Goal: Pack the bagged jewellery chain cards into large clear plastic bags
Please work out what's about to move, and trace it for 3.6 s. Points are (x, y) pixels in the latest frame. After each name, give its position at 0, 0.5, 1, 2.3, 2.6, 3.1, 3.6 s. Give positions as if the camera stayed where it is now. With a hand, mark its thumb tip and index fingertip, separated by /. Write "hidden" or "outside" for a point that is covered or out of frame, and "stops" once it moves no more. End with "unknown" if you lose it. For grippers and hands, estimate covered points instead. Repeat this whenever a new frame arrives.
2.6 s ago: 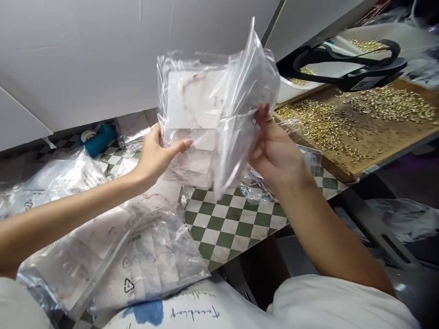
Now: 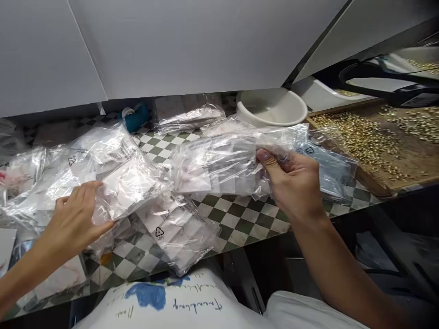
clear bag packed with chain cards: (219, 166) (256, 150) (258, 150) (263, 168) stops
clear bag packed with chain cards: (123, 196) (127, 198) (125, 164) (260, 122) (260, 128) stops
clear bag of chain cards with recycling logo: (177, 230) (177, 230) (177, 230) (177, 230) (177, 230) (178, 222) (186, 127)
empty clear plastic bag: hidden hidden hidden (190, 144) (232, 169) (316, 150) (313, 177)
left hand: (110, 213)/(104, 185) (115, 200)/(100, 177) (121, 153)/(116, 161) (177, 146)/(176, 141) (221, 161)/(224, 152) (175, 184)/(166, 186) (164, 122)/(156, 123)
right hand: (251, 152)/(250, 156) (275, 149)/(286, 151) (304, 146)/(316, 158) (249, 147)/(247, 132) (231, 163)/(224, 156) (315, 151)/(318, 147) (377, 113)/(329, 135)

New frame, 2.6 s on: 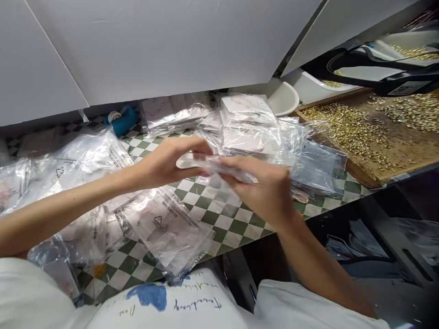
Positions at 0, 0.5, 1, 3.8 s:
clear bag of chain cards with recycling logo: (167, 230) (169, 231) (168, 136) (155, 168)
empty clear plastic bag: (219, 174) (305, 149) (282, 173) (282, 173)
left hand: (208, 168)/(211, 157) (165, 190)/(157, 193) (148, 129)/(141, 129) (112, 172)/(120, 162)
right hand: (218, 169)/(211, 161) (303, 149)/(305, 145) (358, 114)/(314, 135) (97, 227)/(126, 225)

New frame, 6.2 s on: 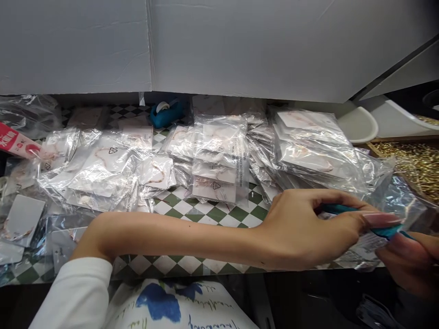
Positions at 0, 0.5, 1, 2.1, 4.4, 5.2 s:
blue and white ice lolly wrapper: (367, 228) (279, 210) (273, 196) (291, 207) (300, 215) (264, 219)
blue and white wrapper strip: hidden (322, 231) hidden hidden (233, 227) (233, 227)
left hand: (422, 227)/(375, 225) (275, 160)/(273, 173) (256, 153)/(256, 162) unknown

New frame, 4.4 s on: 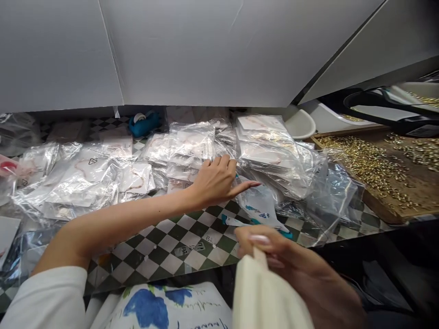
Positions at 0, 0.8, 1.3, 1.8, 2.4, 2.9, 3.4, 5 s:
blue and white ice lolly wrapper: (261, 206) (234, 211) stops
white ice lolly on a stick: hidden (225, 322) outside (140, 327) outside (95, 315) (100, 290) (94, 294)
left hand: (264, 184)/(231, 172) (108, 159)/(107, 156) (88, 199)/(98, 187) (102, 242)/(102, 224) (120, 307)/(129, 293) (102, 296)/(114, 285) (106, 273)/(118, 266) (86, 255)/(107, 252)

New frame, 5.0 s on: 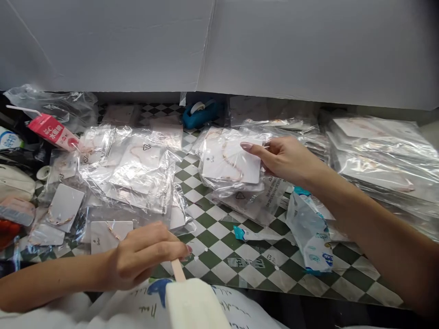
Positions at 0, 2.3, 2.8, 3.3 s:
white ice lolly on a stick: (192, 303) (69, 261) (120, 272) (144, 288)
small packet of bagged chain cards: hidden (180, 196) (256, 148) hidden
left hand: (173, 254)/(189, 254) (102, 236)/(111, 242) (126, 256)/(136, 257) (143, 305)/(159, 289)

